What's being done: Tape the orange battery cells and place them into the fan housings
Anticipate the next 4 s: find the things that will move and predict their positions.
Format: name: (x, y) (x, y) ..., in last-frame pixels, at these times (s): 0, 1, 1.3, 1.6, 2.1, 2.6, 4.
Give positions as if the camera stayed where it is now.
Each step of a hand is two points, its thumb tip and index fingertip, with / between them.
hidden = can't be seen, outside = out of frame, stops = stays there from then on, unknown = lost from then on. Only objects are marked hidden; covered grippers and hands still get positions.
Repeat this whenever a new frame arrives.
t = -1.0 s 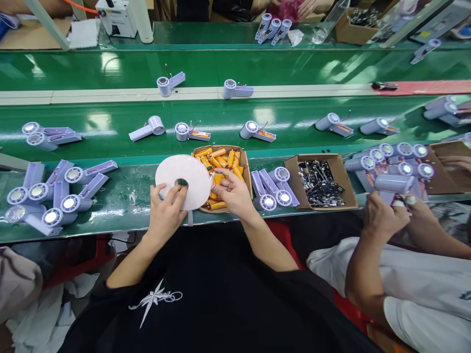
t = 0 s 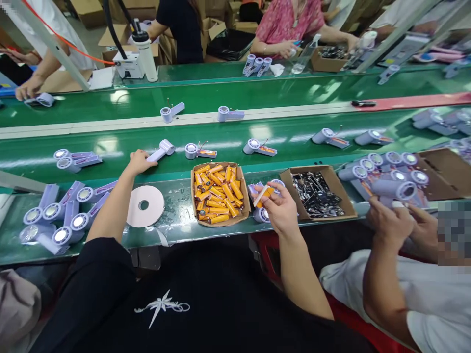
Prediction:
white tape roll: (144, 205) (144, 205) (144, 205) (144, 205) (144, 205) (144, 205) (152, 197)
purple fan housing: (160, 151) (173, 158) (172, 159) (175, 160) (180, 160) (183, 154) (212, 156)
orange battery cell: (264, 194) (229, 174) (150, 141) (160, 152) (165, 158) (220, 154) (220, 154)
left hand: (157, 162)/(153, 158) (174, 163)/(174, 163) (178, 155)/(178, 159) (182, 154)/(182, 159) (186, 152)/(185, 158) (178, 156)/(177, 148) (168, 218)/(154, 198)
right hand: (261, 198)/(268, 187) (232, 181)/(240, 169) (187, 159)/(186, 150) (188, 163)/(186, 157) (189, 165)/(187, 163) (230, 153)/(234, 154) (207, 201)/(211, 198)

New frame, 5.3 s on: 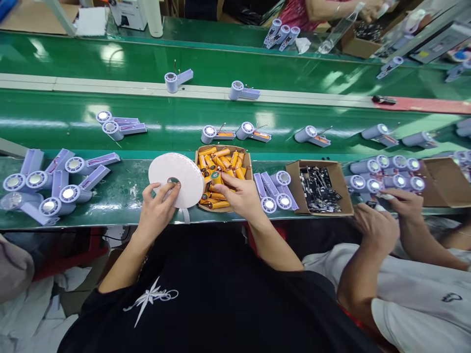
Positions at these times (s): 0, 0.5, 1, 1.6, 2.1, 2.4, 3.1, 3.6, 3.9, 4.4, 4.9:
white tape roll: (176, 180) (175, 176) (160, 191) stops
purple fan housing: (121, 129) (121, 129) (121, 129) (168, 129) (183, 137) (186, 137) (191, 136) (199, 137) (200, 136) (204, 137) (206, 136)
orange battery cell: (216, 179) (218, 181) (274, 173) (263, 179) (221, 146) (214, 123) (201, 132) (205, 136) (209, 133) (213, 134) hidden
left hand: (168, 202)/(180, 184) (179, 197)/(184, 180) (164, 191)/(163, 180) (162, 138)/(167, 136) (178, 140)/(179, 139) (180, 142)/(182, 141) (186, 141)/(190, 141) (197, 142)/(196, 139) (198, 143)/(197, 141) (202, 133)/(203, 132) (207, 125)/(206, 124)
right hand: (212, 185)/(210, 178) (206, 187)/(207, 175) (270, 175)/(283, 162) (255, 184)/(267, 171) (216, 156)/(222, 137) (208, 132)/(212, 112) (200, 141)/(196, 130) (203, 142)/(200, 135) (210, 140)/(205, 133) (212, 140)/(209, 133) (208, 143)/(207, 140)

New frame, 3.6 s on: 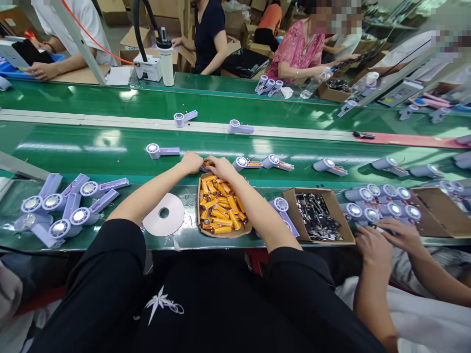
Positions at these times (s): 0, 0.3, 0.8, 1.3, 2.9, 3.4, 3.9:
white tape roll: (163, 214) (163, 214) (163, 214) (163, 214) (153, 196) (176, 201) (183, 206)
purple fan housing: (202, 167) (203, 166) (206, 166) (207, 165) (239, 160) stops
orange battery cell: (208, 166) (211, 163) (213, 164) hidden (247, 164) stops
orange battery cell: hidden hidden hidden hidden hidden (230, 193) (220, 206)
left hand: (199, 169)/(199, 166) (200, 170)/(200, 168) (205, 161)/(206, 160) (209, 155)/(208, 153) (170, 221)/(158, 200) (176, 223)/(176, 205) (174, 225)/(186, 211)
right hand: (205, 169)/(203, 163) (212, 167)/(207, 162) (214, 168)/(211, 162) (210, 170)/(209, 167) (200, 232)/(196, 226) (236, 185)/(223, 184) (213, 211)/(211, 201)

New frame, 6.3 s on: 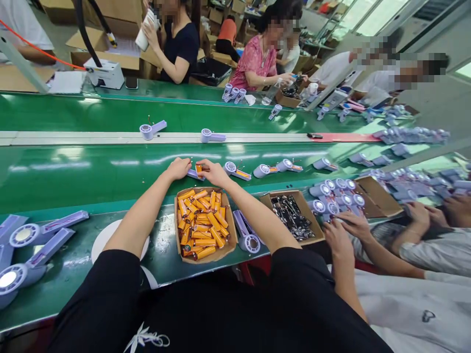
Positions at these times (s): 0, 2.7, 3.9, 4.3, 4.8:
white tape roll: (118, 243) (137, 222) (141, 223) (145, 231) (164, 238)
purple fan housing: (191, 173) (225, 184) stops
orange battery cell: (199, 170) (233, 187) stops
orange battery cell: hidden hidden hidden (225, 238) (209, 250)
left hand: (191, 165)/(189, 168) (154, 246)/(138, 230) (151, 241)/(144, 226) (155, 246)/(149, 232) (156, 260)/(168, 241)
right hand: (198, 174)/(194, 165) (190, 236)/(195, 222) (207, 234)/(204, 227) (230, 232)/(213, 223) (209, 246)/(196, 239)

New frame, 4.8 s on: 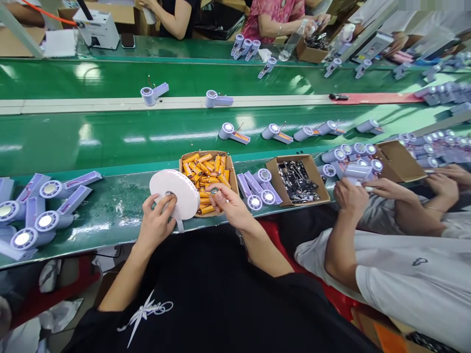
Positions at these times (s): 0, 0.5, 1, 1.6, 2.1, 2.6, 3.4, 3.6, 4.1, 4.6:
white tape roll: (174, 194) (177, 193) (173, 196) (138, 206) (138, 206) (138, 206) (138, 206) (138, 206) (138, 206) (146, 194)
purple fan housing: (61, 214) (61, 214) (61, 214) (60, 215) (150, 151) (180, 148) (184, 146) (183, 146) (184, 135) (202, 136)
orange battery cell: (216, 198) (209, 198) (213, 186) (245, 183) (240, 181) (235, 165) (187, 144) (188, 145) (191, 131) (211, 125)
left hand: (167, 215)/(178, 199) (169, 214)/(181, 197) (192, 217)/(181, 199) (79, 211)/(77, 210) (147, 160)/(151, 156) (177, 149)/(178, 150) (185, 139)/(186, 139) (187, 139)/(188, 140) (175, 147)/(176, 139) (149, 217)/(148, 200)
right hand: (215, 192)/(203, 192) (207, 195)/(200, 189) (211, 185)/(216, 178) (243, 183)/(252, 179) (240, 184)/(253, 173) (238, 174)/(242, 162) (188, 150)/(186, 142) (189, 152)/(188, 147) (201, 139)/(196, 137) (185, 233)/(182, 217)

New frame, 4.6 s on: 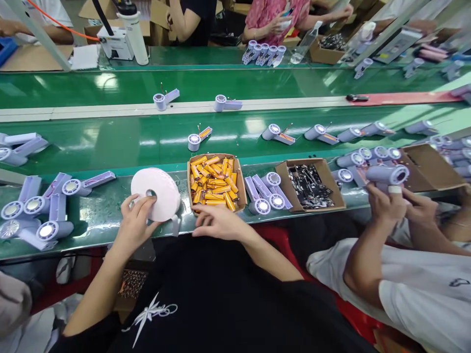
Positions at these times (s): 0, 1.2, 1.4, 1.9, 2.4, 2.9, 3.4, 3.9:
white tape roll: (155, 194) (171, 186) (172, 186) (174, 191) (152, 203) stops
purple fan housing: (85, 184) (85, 184) (85, 184) (85, 184) (94, 182) (178, 149) (183, 148) (187, 149)
orange battery cell: hidden (206, 178) (206, 181) (212, 185) (234, 183) (206, 151) (202, 140) (194, 141)
left hand: (157, 216)/(157, 200) (167, 208)/(175, 190) (166, 209)/(178, 190) (181, 213)/(180, 195) (95, 189)/(97, 182) (171, 151)/(178, 150) (178, 152)/(179, 152) (183, 152)/(185, 152)
right hand: (190, 234)/(189, 218) (207, 186)/(202, 174) (204, 188)/(199, 179) (218, 179)/(222, 171) (234, 186)/(238, 174) (205, 152)/(210, 143) (200, 142)/(201, 133) (191, 144)/(190, 137)

